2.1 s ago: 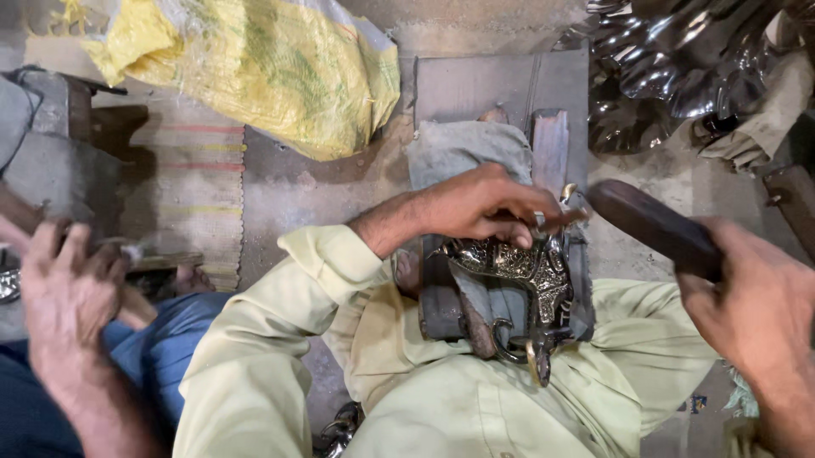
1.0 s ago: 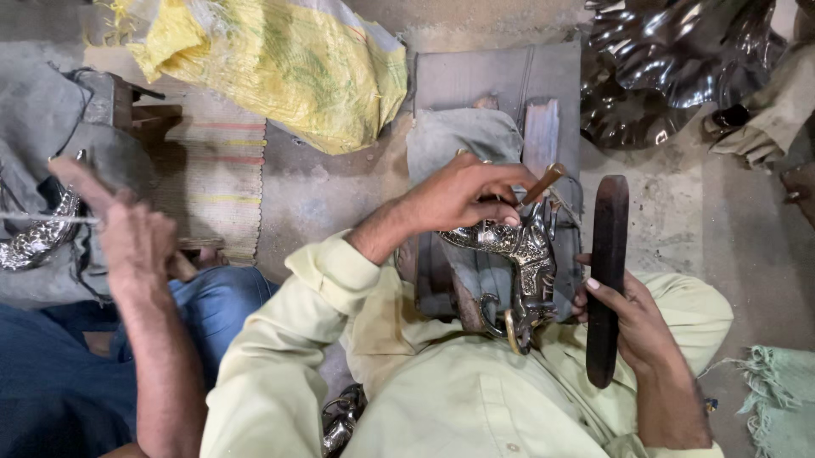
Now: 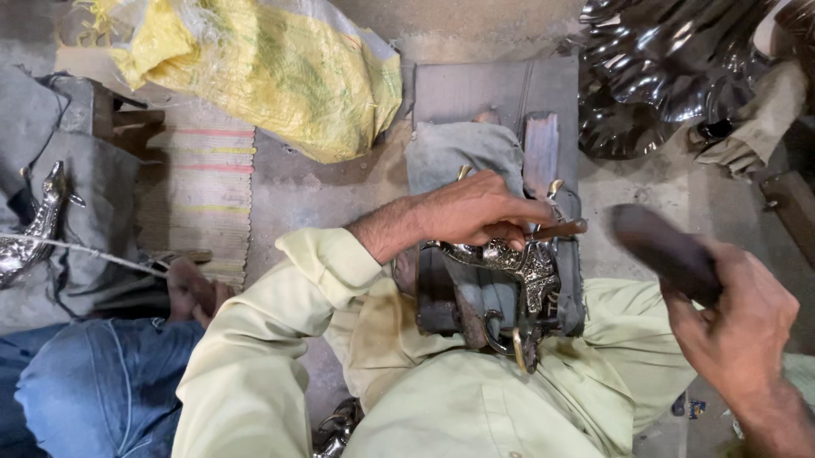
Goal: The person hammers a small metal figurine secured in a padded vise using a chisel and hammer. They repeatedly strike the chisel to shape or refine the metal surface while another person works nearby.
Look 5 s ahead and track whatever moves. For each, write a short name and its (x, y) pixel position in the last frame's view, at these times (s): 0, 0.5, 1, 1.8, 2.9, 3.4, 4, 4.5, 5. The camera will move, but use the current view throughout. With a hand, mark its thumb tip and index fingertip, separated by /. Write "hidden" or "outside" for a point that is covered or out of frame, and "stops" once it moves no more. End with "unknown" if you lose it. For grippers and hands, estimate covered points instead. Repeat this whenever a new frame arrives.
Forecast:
dark wooden mallet bar: (681, 263) (674, 263) (724, 271) (727, 260) (721, 244) (657, 247) (662, 236) (700, 237) (673, 237)
small brown-handled chisel: (555, 230) (553, 232) (559, 229) (548, 227) (550, 229) (539, 215) (538, 228) (542, 230) (538, 223)
left hand: (525, 248)/(547, 227) (523, 246)/(554, 223) (529, 248)/(561, 221) (523, 250)/(545, 221) (519, 247)/(543, 222) (524, 242)/(538, 209) (515, 248)/(534, 222) (509, 243)/(536, 221) (515, 241)/(531, 217)
right hand: (673, 277)/(698, 241) (684, 285)/(703, 255) (682, 281)/(711, 255) (664, 265)/(697, 248) (689, 261)/(723, 232) (678, 282)/(681, 236) (673, 250)/(684, 219) (682, 253)/(691, 221) (676, 254)/(693, 218)

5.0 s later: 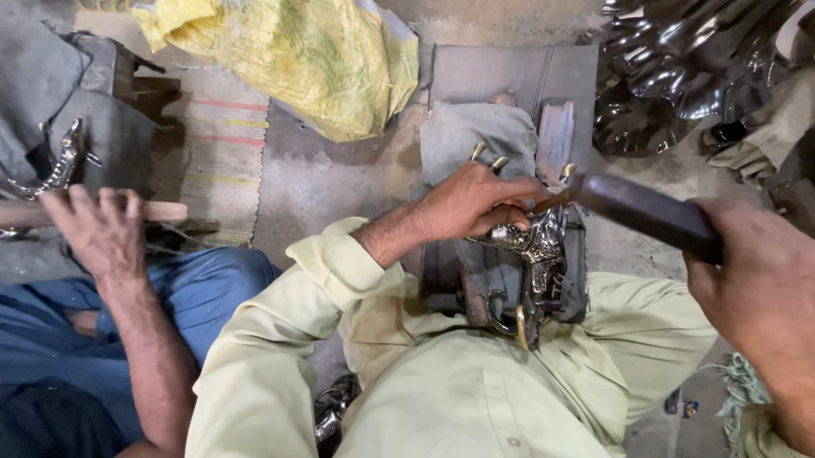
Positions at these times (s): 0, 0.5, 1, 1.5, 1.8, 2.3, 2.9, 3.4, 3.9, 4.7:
dark wooden mallet bar: (681, 224) (667, 224) (677, 220) (668, 224) (733, 217) (630, 262) (619, 243) (573, 90) (590, 87) (579, 67)
small brown-handled chisel: (548, 204) (542, 211) (543, 215) (537, 218) (541, 212) (531, 162) (483, 167) stops
left hand: (523, 221)/(540, 197) (519, 233)/(532, 206) (516, 233)/(532, 206) (517, 234)/(532, 211) (511, 231)/(533, 205) (521, 197)/(532, 159) (502, 198)/(482, 182) stops
right hand: (682, 241)/(703, 206) (664, 240)/(680, 207) (679, 234)/(688, 201) (686, 239)/(690, 207) (695, 232)/(716, 196) (600, 287)/(608, 264) (597, 272)/(599, 238) (582, 119)/(569, 67) (598, 101)/(558, 69) (604, 102)/(585, 66)

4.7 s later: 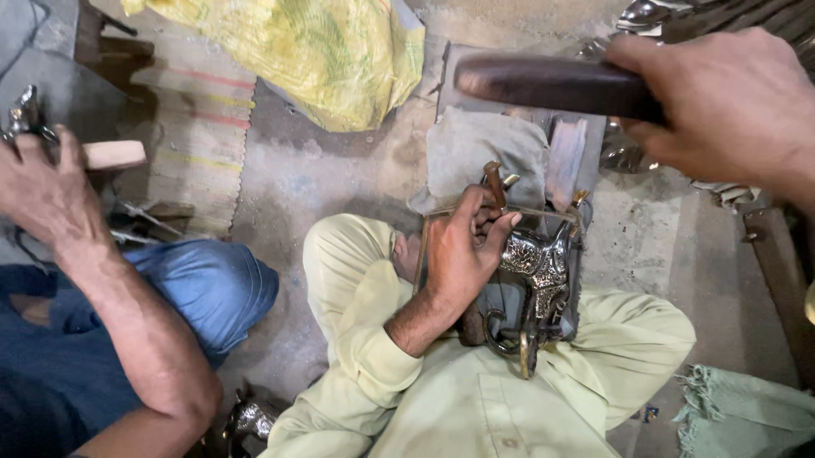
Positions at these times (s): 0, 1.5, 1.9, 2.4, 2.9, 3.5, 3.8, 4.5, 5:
dark wooden mallet bar: (611, 93) (639, 212) (698, 235) (685, 252) (714, 246) (675, 254) (667, 256) (711, 245) (700, 256)
small brown-handled chisel: (497, 190) (530, 217) (561, 236) (559, 236) (565, 240) (558, 235) (558, 232) (561, 235) (565, 237)
left hand: (513, 216)/(494, 205) (529, 246)/(537, 214) (539, 260)/(556, 230) (530, 254)/(557, 228) (534, 256)/(564, 230) (544, 252)/(563, 227) (544, 260)/(552, 233) (537, 255)/(557, 229) (535, 258)/(561, 231)
right hand: (633, 134)/(617, 92) (633, 257)/(642, 209) (670, 249)/(705, 224) (705, 268)/(716, 230) (707, 270)/(724, 237) (695, 280)/(704, 243) (652, 276)/(673, 243) (709, 264)/(731, 232) (699, 266)/(722, 236)

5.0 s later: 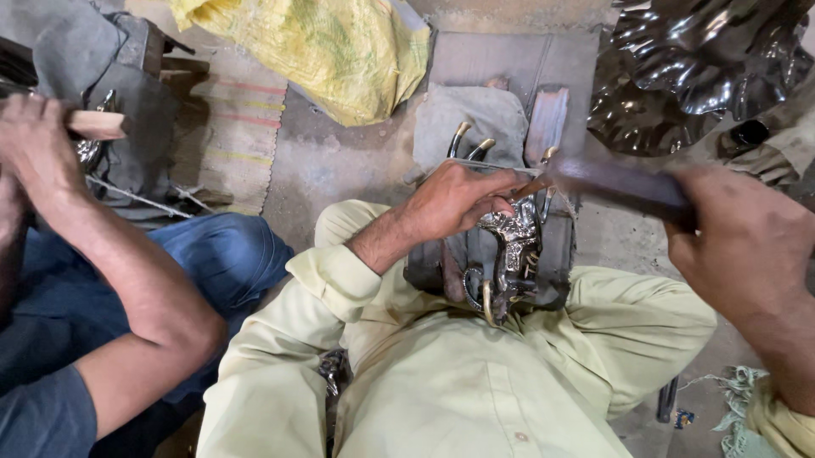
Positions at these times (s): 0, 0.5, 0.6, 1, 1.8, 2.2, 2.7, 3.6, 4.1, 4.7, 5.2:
dark wooden mallet bar: (662, 198) (656, 186) (655, 199) (646, 175) (641, 144) (656, 140) (633, 205) (653, 281) (636, 268) (690, 273) (637, 265)
small brown-handled chisel: (528, 188) (521, 185) (514, 161) (525, 155) (522, 157) (523, 158) (487, 127) (556, 209) stops
left hand: (503, 212)/(522, 180) (512, 206)/(521, 174) (511, 194)/(515, 158) (516, 192)/(519, 156) (513, 190)/(513, 155) (514, 190)/(518, 154) (496, 170)/(496, 138) (522, 224)/(545, 201) (525, 222)/(551, 198) (521, 222)/(546, 201) (518, 221)/(541, 201)
right hand: (664, 209)/(681, 174) (664, 215)/(666, 170) (655, 220)/(659, 175) (625, 196)/(654, 169) (635, 162)/(649, 143) (649, 151)/(655, 132) (601, 230)/(611, 210) (621, 279)/(657, 264) (624, 282)/(660, 258) (630, 268)/(657, 256) (634, 275)/(665, 246)

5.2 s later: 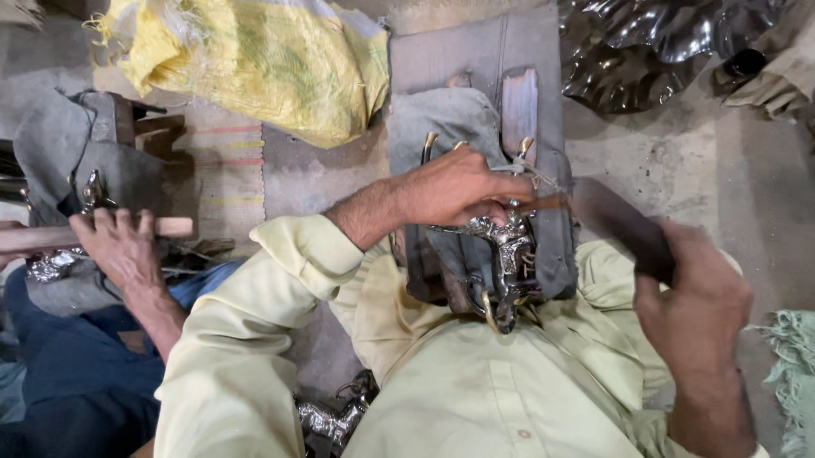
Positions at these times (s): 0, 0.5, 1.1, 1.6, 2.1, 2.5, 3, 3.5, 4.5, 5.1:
dark wooden mallet bar: (639, 242) (595, 273) (635, 270) (641, 265) (623, 254) (594, 269) (606, 194) (593, 101) (599, 96) (597, 93)
small brown-handled chisel: (540, 204) (527, 209) (533, 212) (533, 211) (524, 193) (454, 175) (453, 205) (455, 208) (459, 205) (465, 201)
left hand: (505, 221)/(523, 198) (498, 227)/(525, 200) (503, 226)/(524, 204) (502, 227)/(527, 204) (505, 214)/(527, 189) (476, 204)/(462, 171) (475, 204)/(457, 197) (477, 205)/(459, 203) (482, 202)/(458, 199) (484, 203)/(462, 189)
right hand: (638, 253)/(665, 217) (574, 290)/(600, 256) (623, 274)/(651, 250) (630, 277)/(667, 255) (622, 280)/(641, 239) (568, 284)/(576, 261) (589, 207)/(600, 186) (574, 116)/(558, 100) (581, 118)/(569, 88) (592, 109)/(582, 75)

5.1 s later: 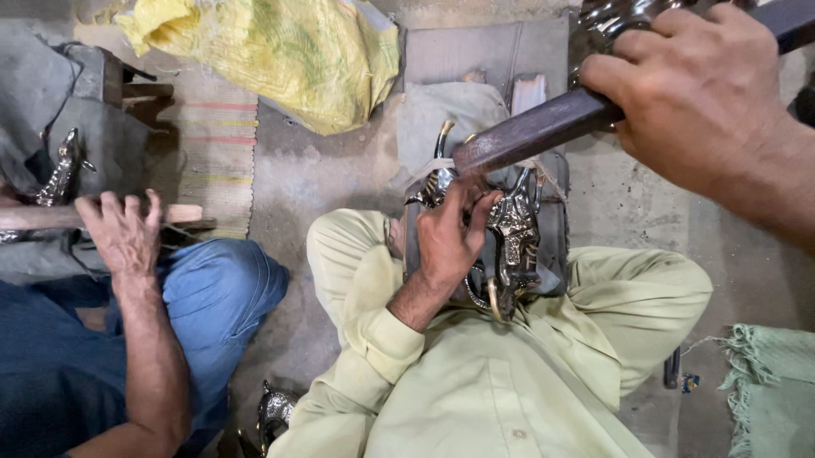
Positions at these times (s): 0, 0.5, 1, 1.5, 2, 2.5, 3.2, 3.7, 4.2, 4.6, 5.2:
dark wooden mallet bar: (618, 94) (622, 93) (631, 89) (627, 79) (638, 84) (643, 112) (646, 122) (655, 114) (609, 223) (624, 223) (649, 187)
small brown-handled chisel: (475, 191) (476, 186) (478, 179) (484, 178) (487, 178) (489, 185) (493, 184) (500, 184) (454, 156) (512, 189) (511, 193)
left hand: (493, 194)/(474, 178) (491, 195)/(477, 177) (491, 197)/(475, 172) (492, 197)/(479, 177) (486, 201)/(479, 169) (485, 202)/(485, 169) (489, 202)/(485, 176) (482, 204)/(487, 178) (469, 190)/(462, 159) (497, 213)/(508, 184) (485, 208)/(513, 178)
right hand: (611, 110)/(607, 75) (615, 112)/(614, 73) (627, 110)/(621, 74) (622, 109)/(630, 73) (635, 122)/(632, 89) (640, 123)/(637, 86) (642, 131)/(645, 107) (649, 131)/(660, 111) (573, 247)/(581, 234) (604, 228)/(619, 217) (656, 192)/(662, 172)

